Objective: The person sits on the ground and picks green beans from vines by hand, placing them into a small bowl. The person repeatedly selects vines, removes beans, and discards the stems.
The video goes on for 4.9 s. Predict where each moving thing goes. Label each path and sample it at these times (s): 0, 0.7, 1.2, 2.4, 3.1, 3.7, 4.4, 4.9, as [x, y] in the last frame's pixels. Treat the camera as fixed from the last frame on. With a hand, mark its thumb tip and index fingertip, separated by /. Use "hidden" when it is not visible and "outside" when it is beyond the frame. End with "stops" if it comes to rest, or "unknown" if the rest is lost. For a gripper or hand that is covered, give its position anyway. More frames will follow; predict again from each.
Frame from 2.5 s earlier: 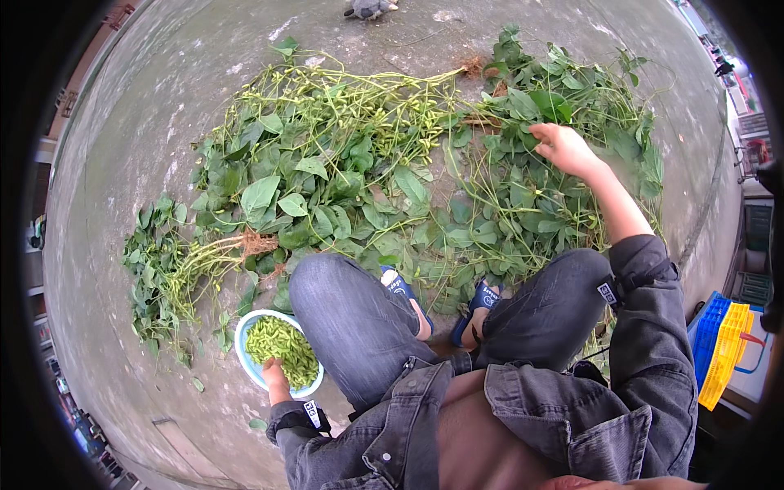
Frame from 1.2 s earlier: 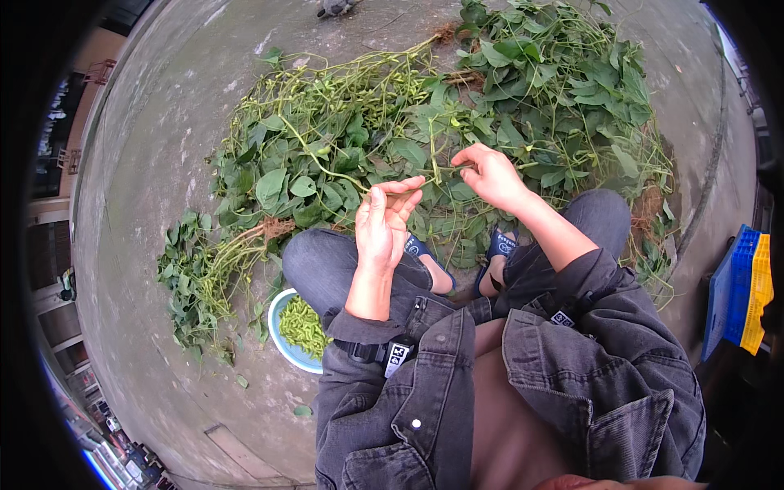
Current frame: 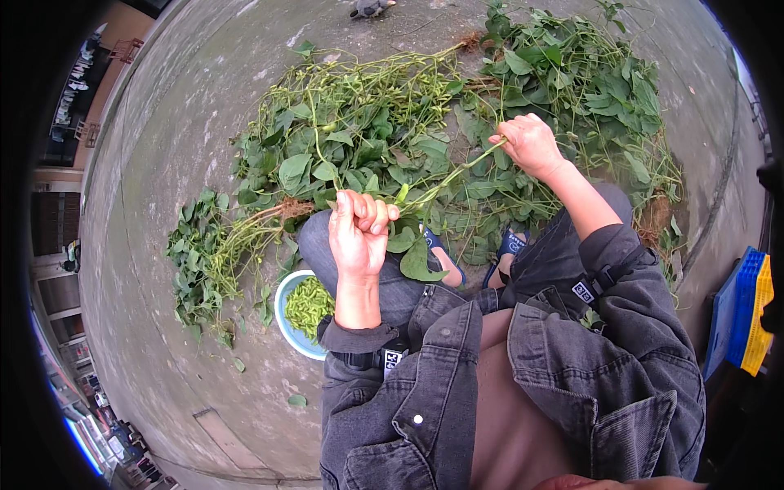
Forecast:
uprooted bean plant with pods: [343, 110] [338, 118] [335, 119] [373, 85] [392, 91] [416, 85] [385, 111] [360, 42]
left hand: [334, 190]/[356, 214] [332, 185]/[355, 213] [332, 186]/[359, 193] [475, 211]/[480, 202] [473, 196]/[461, 201] [434, 126]/[446, 140] [320, 349]/[325, 355] [339, 247]/[351, 249]
right hand: [494, 139]/[509, 139] [513, 182]/[508, 160] [407, 235]/[421, 223] [420, 124]/[412, 133] [465, 196]/[471, 220] [468, 291]/[485, 277] [479, 44]/[477, 57] unknown

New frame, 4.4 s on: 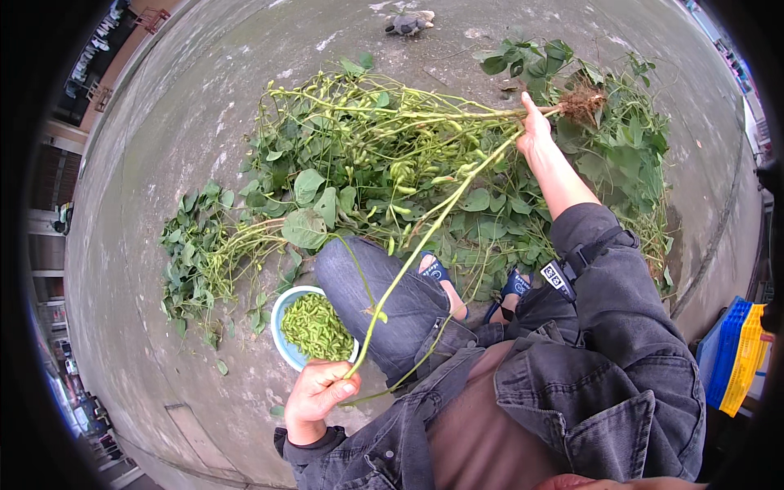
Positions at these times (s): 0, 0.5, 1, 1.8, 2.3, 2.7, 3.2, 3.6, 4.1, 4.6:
uprooted bean plant with pods: [423, 141] [392, 71] outside [497, 153] [517, 155] [515, 161] [507, 171] [523, 168] [538, 170] [514, 162]
left hand: [356, 387]/[354, 390] [385, 286]/[394, 288] [330, 92]/[299, 92] [510, 200]/[514, 205] [536, 163]/[540, 170] [564, 193]/[560, 182] [553, 221]/[555, 209] [551, 202]/[539, 193] [512, 151]/[519, 168] [533, 183]/[535, 171]

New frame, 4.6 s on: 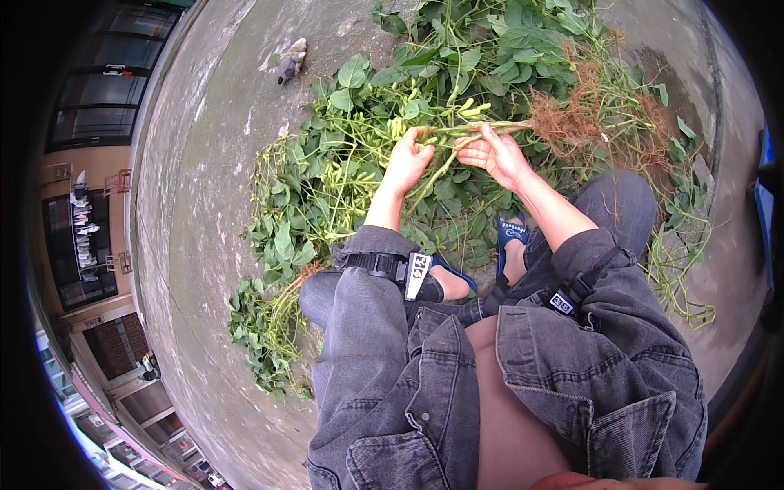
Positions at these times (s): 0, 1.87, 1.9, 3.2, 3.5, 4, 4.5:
uprooted bean plant with pods: [398, 145] [380, 159] [381, 159] [389, 157] [389, 166] [380, 165] [393, 151]
handful of green bean pods: hidden [428, 154] [428, 156] [237, 340] [330, 359] hidden hidden
left hand: [432, 146]/[431, 131] [431, 154]/[438, 142] [451, 156]/[438, 144] [240, 315]/[235, 320] [335, 349]/[331, 351] [405, 201]/[386, 177] [456, 191]/[469, 201]
right hand: [486, 123]/[467, 128] [444, 136]/[454, 132] [443, 138]/[452, 134] [449, 115]/[462, 118] [451, 126]/[464, 126] [440, 129]/[454, 130] [461, 106]/[476, 102]

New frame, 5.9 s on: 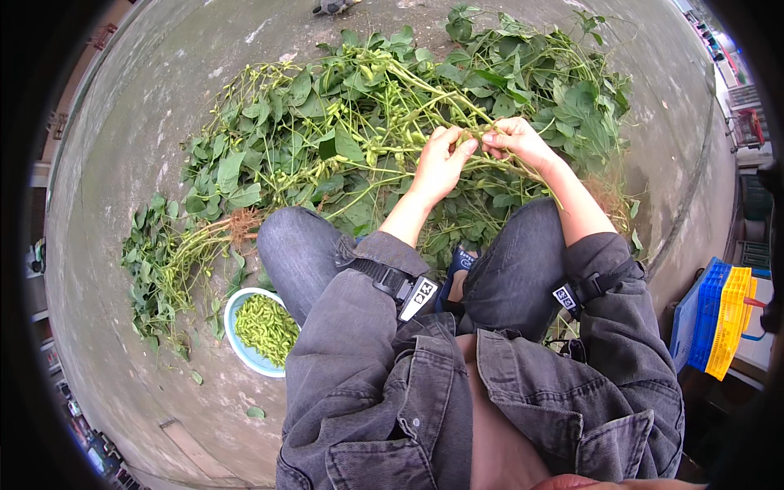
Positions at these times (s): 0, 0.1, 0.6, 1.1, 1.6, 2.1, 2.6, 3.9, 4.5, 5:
uprooted bean plant with pods: [410, 125] [410, 121] [403, 127] [395, 130] [397, 134] [389, 139] [390, 138] [387, 139] [406, 145] [433, 138]
handful of green bean pods: hidden hidden hidden hidden [415, 178] hidden hidden [450, 187] [450, 251] [414, 170]
left hand: [476, 146]/[469, 144] [471, 143]/[466, 149] [461, 140]/[461, 163] [468, 149]/[469, 172] [417, 156]/[433, 146] [485, 162]/[475, 183] [435, 158]/[428, 145] [449, 150]/[457, 171] [466, 218]/[462, 242] [418, 142]/[428, 144]
right hand: [484, 136]/[482, 144] [484, 129]/[475, 134] [465, 158]/[460, 153] [458, 138]/[462, 144] [491, 113]/[499, 126] [460, 140]/[467, 155] [466, 147]/[481, 158] [441, 107]/[449, 119] [453, 90]/[467, 108] [468, 104]/[491, 126]

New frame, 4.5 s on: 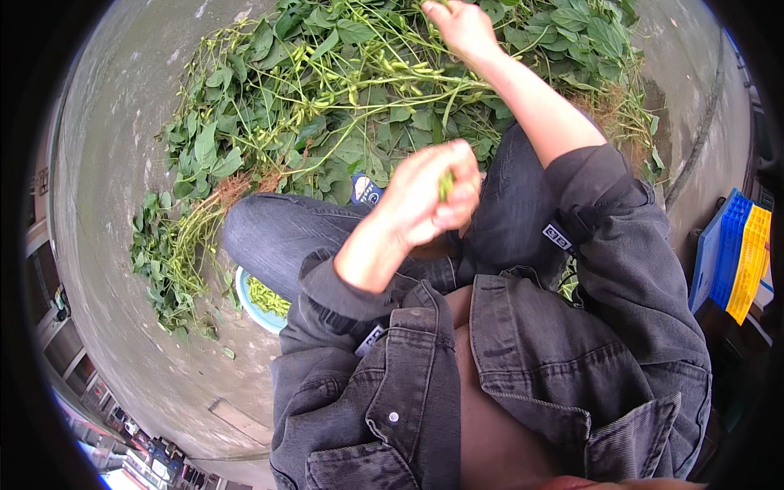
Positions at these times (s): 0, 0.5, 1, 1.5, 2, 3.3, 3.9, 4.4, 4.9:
uprooted bean plant with pods: [380, 67] [409, 54] [391, 43] [403, 67] [431, 64] [465, 55] [410, 70] [359, 89] [335, 81]
handful of green bean pods: [446, 185] [395, 93] [398, 119] [403, 157] [432, 157] [428, 150] [361, 127] hidden hidden
left hand: [460, 141]/[458, 172] [394, 61]/[407, 61] [458, 55]/[453, 45] [418, 124]/[413, 146] [440, 159]/[437, 160] [438, 153]/[438, 152] [378, 130]/[378, 130] [257, 307]/[259, 309] [345, 157]/[340, 124]
right hand: outside/[446, 14] [445, 9]/[479, 30] [435, 35]/[478, 54] outside/[535, 9] outside/[518, 17] outside/[518, 23] [495, 4]/[491, 21] outside [445, 65]/[451, 84]

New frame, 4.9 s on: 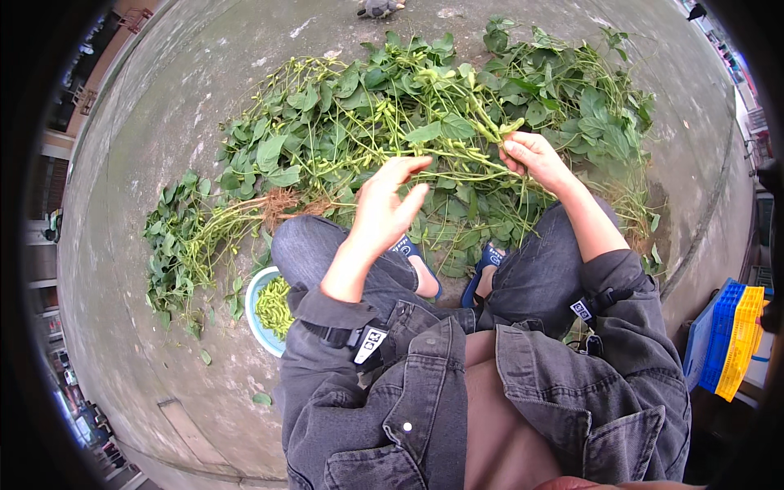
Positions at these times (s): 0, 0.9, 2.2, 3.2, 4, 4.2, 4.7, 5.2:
uprooted bean plant with pods: [423, 135] [452, 123] [427, 146] [424, 154] [433, 144] [427, 139] [438, 127] [432, 128]
handful of green bean pods: hidden hidden hidden hidden hidden [424, 180] [438, 219] [453, 266]
left hand: [422, 190]/[426, 164] [501, 179]/[494, 186] [484, 186]/[472, 172] [478, 221]/[463, 225] [449, 184]/[443, 163] [447, 184]/[443, 181] [469, 219]/[461, 245] [466, 240]/[463, 272]
right hand: [503, 145]/[503, 160] [494, 137]/[497, 148] [480, 172]/[483, 175] [479, 177]/[490, 185] [505, 145]/[512, 166] [503, 142]/[510, 165] [485, 155]/[500, 168] [490, 157]/[503, 168]

